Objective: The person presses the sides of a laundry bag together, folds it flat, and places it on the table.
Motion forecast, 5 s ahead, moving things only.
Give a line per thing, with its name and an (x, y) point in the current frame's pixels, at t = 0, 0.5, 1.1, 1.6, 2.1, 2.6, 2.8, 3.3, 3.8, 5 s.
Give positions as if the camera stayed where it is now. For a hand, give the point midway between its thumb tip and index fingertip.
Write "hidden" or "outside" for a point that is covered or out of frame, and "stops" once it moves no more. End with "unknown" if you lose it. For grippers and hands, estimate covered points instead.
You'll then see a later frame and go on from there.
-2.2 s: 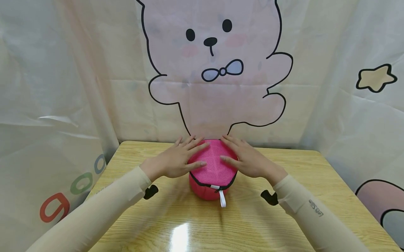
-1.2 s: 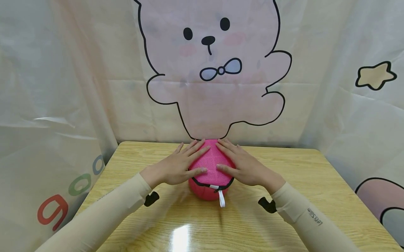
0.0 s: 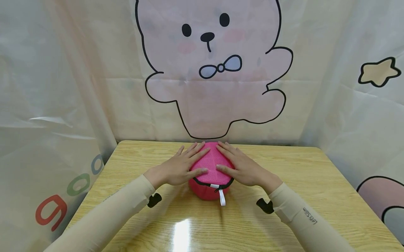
pink mesh laundry bag: (211, 169) (212, 170) (212, 173) (212, 174) (211, 175) (211, 176) (211, 177) (211, 178) (210, 179) hidden
left hand: (211, 160) (211, 162) (211, 164) (211, 166) (211, 169) (211, 171) (210, 172) unknown

